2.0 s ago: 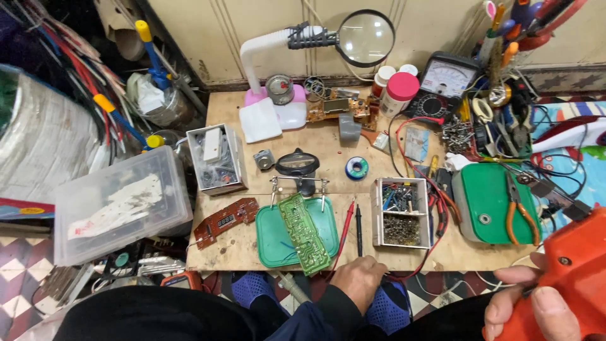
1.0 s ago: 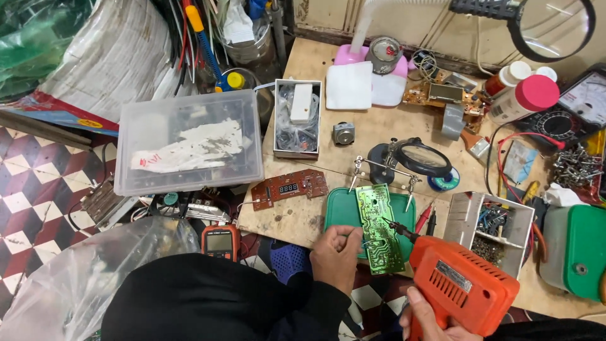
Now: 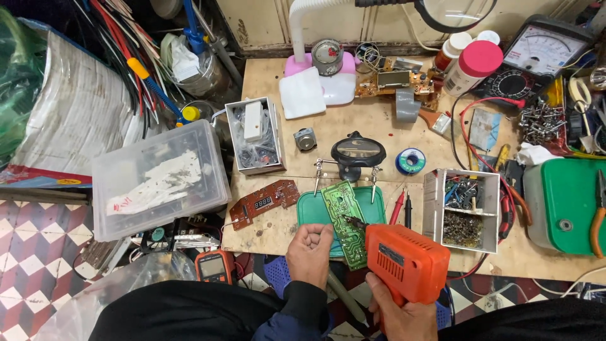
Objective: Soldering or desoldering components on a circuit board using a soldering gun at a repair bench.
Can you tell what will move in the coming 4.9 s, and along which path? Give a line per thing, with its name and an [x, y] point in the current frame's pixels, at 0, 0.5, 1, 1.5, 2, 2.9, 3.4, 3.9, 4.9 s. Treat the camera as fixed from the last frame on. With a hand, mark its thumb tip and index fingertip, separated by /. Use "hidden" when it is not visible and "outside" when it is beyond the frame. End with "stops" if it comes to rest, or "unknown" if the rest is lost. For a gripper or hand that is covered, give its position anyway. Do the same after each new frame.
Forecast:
orange soldering gun: [404, 262] [402, 262] [401, 262] [400, 262] [399, 260] [400, 259] [401, 260] [401, 260] [437, 274]
left hand: [329, 226]/[327, 235] [330, 226]/[330, 234] [330, 227]/[330, 233] [330, 226]/[330, 232] [330, 226]/[331, 233] [331, 226]/[331, 233] [331, 226]/[331, 234] [332, 225]/[331, 232] [333, 244]/[331, 249]
right hand: [371, 278]/[373, 279] [369, 278]/[372, 283] [368, 278]/[371, 277] [368, 278]/[371, 280] [367, 277]/[371, 279] [367, 275]/[370, 281] [368, 276]/[372, 273] [367, 276]/[369, 279] [390, 278]/[415, 258]

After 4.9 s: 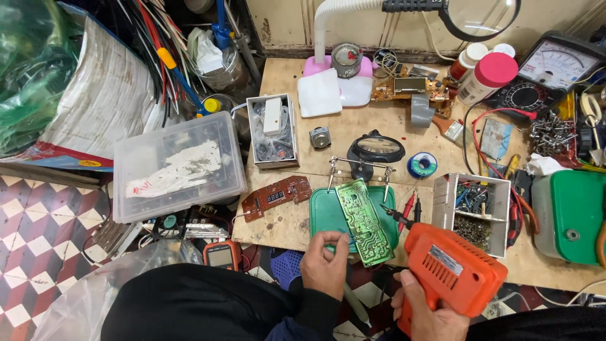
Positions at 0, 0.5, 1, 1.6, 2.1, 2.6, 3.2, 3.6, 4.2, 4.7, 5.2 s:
orange soldering gun: [450, 269] [540, 287] [502, 211] [480, 197] stops
green and yellow circuit board: [364, 223] [364, 223] [364, 223] [364, 223] [360, 216] [363, 228] [367, 242] [368, 241] [367, 249] stops
left hand: [345, 238]/[343, 242] [447, 313]/[454, 301] [347, 246]/[360, 258] [346, 221]/[338, 218] [344, 220]/[349, 220] [340, 225]/[342, 216] [347, 238]/[347, 227] [349, 246]/[341, 235] [347, 251]/[345, 243] [349, 255]/[345, 245] [351, 257]/[344, 244]
right hand: [403, 271]/[427, 253] [491, 275]/[488, 276] [494, 210]/[463, 219] [477, 201]/[455, 213] [358, 240]/[382, 209] [377, 238]/[381, 229] [385, 246]/[387, 231] [382, 251]/[387, 239] [381, 262]/[382, 246] [387, 262]/[383, 253] [387, 264]/[383, 253]

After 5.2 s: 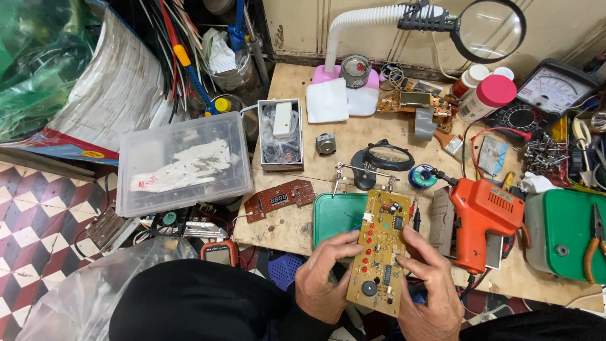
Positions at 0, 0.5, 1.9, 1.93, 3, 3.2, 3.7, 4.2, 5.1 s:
green and yellow circuit board: [381, 252] [380, 253] [375, 256] [375, 256] [389, 263] [390, 265] [394, 260] [394, 256] [381, 236]
left hand: [363, 260]/[359, 247] [358, 256]/[360, 240] [358, 256]/[359, 231] [359, 256]/[359, 231] [367, 271]/[366, 268] [367, 268]/[369, 265] [359, 259]/[367, 244] [380, 276]/[375, 249] [370, 252]/[363, 236]
right hand: [400, 267]/[397, 257] [397, 265]/[394, 256] [395, 273]/[389, 261] [394, 273]/[389, 261] [401, 257]/[409, 253] [403, 255]/[410, 252] [411, 252]/[417, 248] [412, 250]/[420, 247] [506, 249]/[523, 258]

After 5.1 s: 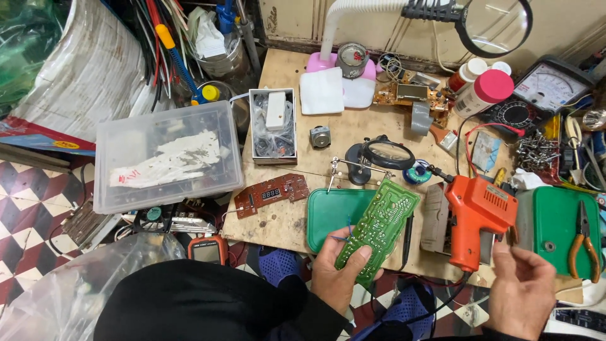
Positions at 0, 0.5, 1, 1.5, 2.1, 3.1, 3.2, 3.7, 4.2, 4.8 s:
orange soldering gun: [478, 208] [488, 218] [428, 279] [400, 296] [397, 309] [389, 306] stops
green and yellow circuit board: [377, 232] [359, 228] [328, 250] [330, 255] stops
left hand: [366, 249]/[358, 231] [354, 241]/[343, 228] [324, 263]/[315, 254] [327, 268]/[318, 258] stops
right hand: [500, 245]/[515, 253] [466, 229]/[459, 230] [390, 296]/[388, 293] [367, 314]/[404, 272] [365, 326]/[401, 283] [362, 325]/[388, 293] [364, 324]/[387, 300] [363, 327]/[387, 287] [362, 323]/[378, 280] [363, 321]/[380, 287]

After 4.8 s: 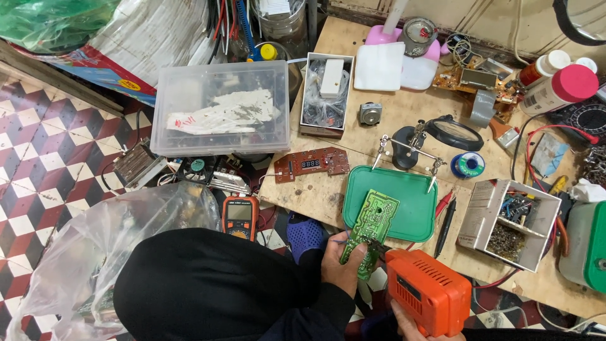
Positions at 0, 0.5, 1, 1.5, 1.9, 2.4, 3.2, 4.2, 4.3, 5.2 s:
orange soldering gun: [426, 289] [425, 288] [424, 288] [423, 288] [431, 288] [429, 286] [496, 301] [428, 284] stops
right hand: [393, 299]/[416, 270] [393, 304]/[421, 270] [392, 301]/[414, 263] [392, 303]/[416, 264] [396, 300]/[435, 272] [397, 303]/[428, 272] [437, 292]/[431, 296] [395, 299]/[404, 296] stops

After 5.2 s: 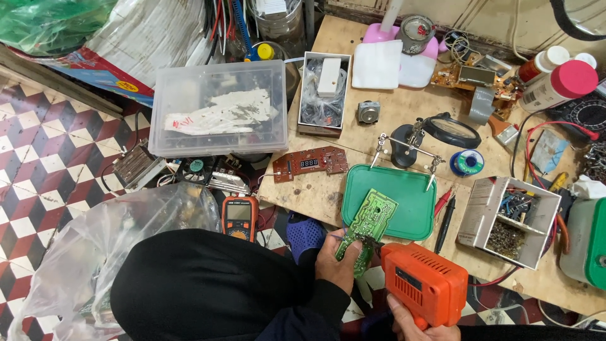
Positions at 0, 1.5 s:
orange soldering gun: [422, 282] [570, 269]
green and yellow circuit board: [365, 231] [424, 231]
left hand: [358, 244]/[351, 233] [380, 249]/[392, 232]
right hand: [391, 296]/[400, 294] [552, 260]/[520, 260]

